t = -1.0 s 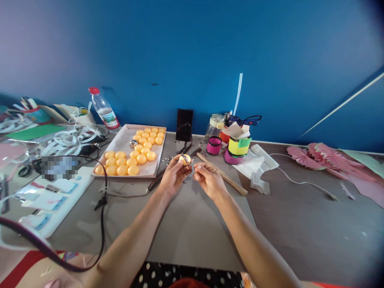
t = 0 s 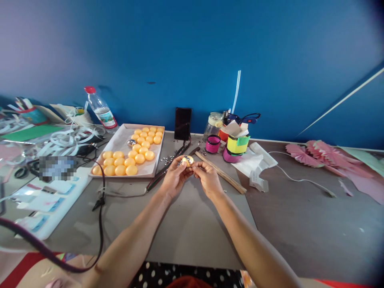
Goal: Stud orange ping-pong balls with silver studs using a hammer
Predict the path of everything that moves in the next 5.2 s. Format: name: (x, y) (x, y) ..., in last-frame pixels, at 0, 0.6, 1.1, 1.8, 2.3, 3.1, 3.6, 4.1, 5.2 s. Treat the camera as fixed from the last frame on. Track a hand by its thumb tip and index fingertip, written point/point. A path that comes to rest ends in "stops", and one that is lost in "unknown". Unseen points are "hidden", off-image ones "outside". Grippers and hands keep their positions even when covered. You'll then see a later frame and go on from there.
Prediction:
partly studded orange ping-pong ball: (187, 161) (190, 163) (182, 158) (181, 158) (179, 159) (171, 156) (168, 158) (168, 159) (170, 159)
wooden-handled hammer: (218, 170) (218, 170) (218, 170) (218, 170) (217, 169) (200, 166) (201, 170) (198, 172) (203, 165)
left hand: (187, 163)/(185, 158) (190, 164)/(186, 160) (181, 158)/(182, 158) (180, 160)/(178, 154) (176, 156)/(178, 154) (167, 154)/(169, 151) (163, 153)/(167, 152) (163, 153)/(167, 152) (163, 152)/(171, 154)
right hand: (193, 167)/(193, 167) (194, 166)/(195, 168) (192, 171)/(190, 172) (186, 178)/(184, 180) (212, 167)/(212, 160) (201, 166)/(200, 169) (200, 166)/(200, 170) (199, 167)/(199, 171) (202, 165)/(201, 169)

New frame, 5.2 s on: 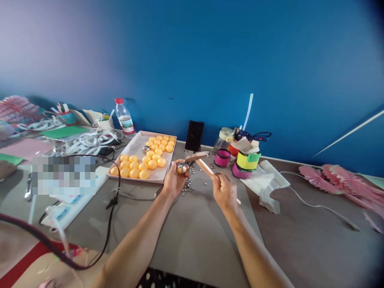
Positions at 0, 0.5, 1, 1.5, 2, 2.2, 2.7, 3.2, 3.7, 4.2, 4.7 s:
wooden-handled hammer: (214, 177) (216, 178) (213, 181) (211, 182) (216, 178) (211, 181) (210, 182) (226, 182) (224, 187) (216, 186) (216, 186)
left hand: (176, 160)/(183, 163) (179, 162)/(183, 161) (179, 163)/(185, 163) (174, 161)/(185, 165) (174, 160)/(183, 166) (172, 160)/(181, 166) (171, 160)/(180, 166) (176, 161)/(180, 162) (184, 164)/(183, 165) (183, 179)/(189, 169) (183, 180)/(191, 170)
right hand: (212, 176)/(210, 181) (214, 176)/(212, 180) (213, 176)/(211, 181) (213, 176)/(211, 182) (214, 175)/(212, 181) (211, 177)/(210, 182) (211, 177)/(210, 183) (219, 175)/(222, 177) (218, 179)/(220, 177) (211, 163)/(211, 159) (197, 138)/(199, 136)

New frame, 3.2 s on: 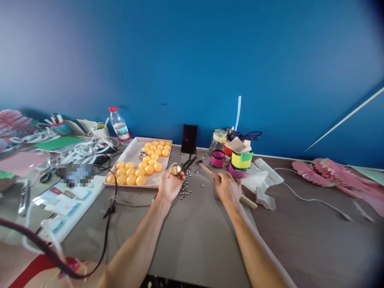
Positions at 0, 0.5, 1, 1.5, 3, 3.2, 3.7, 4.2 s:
black smartphone: (189, 139) (189, 139) (189, 139) (189, 140) (193, 169) (194, 170) (195, 173) (195, 175)
left hand: (172, 165)/(176, 166) (180, 167)/(180, 168) (181, 182)/(186, 172) (180, 183)/(188, 173) (188, 174)/(188, 166) (188, 176)/(187, 169) (185, 178)/(188, 171) (180, 176)/(190, 174)
right hand: (216, 176)/(218, 178) (216, 180)/(217, 178) (207, 165)/(207, 160) (193, 140)/(195, 139) (201, 174)/(202, 162) (201, 176)/(201, 165) (200, 184)/(199, 167) (210, 175)/(199, 171)

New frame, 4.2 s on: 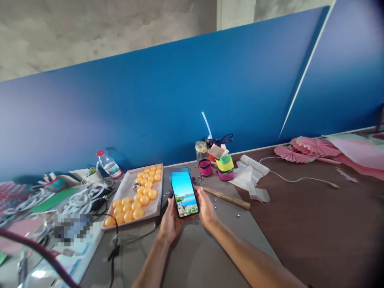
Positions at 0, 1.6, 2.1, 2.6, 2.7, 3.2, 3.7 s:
right hand: (199, 188)/(189, 187) (187, 204)/(187, 190) (188, 206)/(186, 191) (187, 198)/(191, 191) (188, 197)/(190, 191) (190, 200)/(185, 189) (198, 182)/(185, 185)

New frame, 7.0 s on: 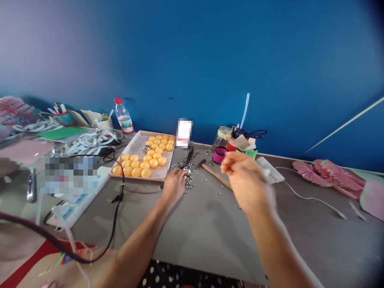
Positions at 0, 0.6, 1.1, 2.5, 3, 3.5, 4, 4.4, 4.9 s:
left hand: (184, 177)/(189, 174) (182, 174)/(186, 168) (195, 179)/(192, 169) (193, 177)/(188, 169) stops
right hand: (225, 167)/(220, 158) (187, 169)/(185, 167) (198, 169)/(190, 175) (200, 172)/(198, 173) (199, 174)/(199, 173) (196, 176)/(197, 177) stops

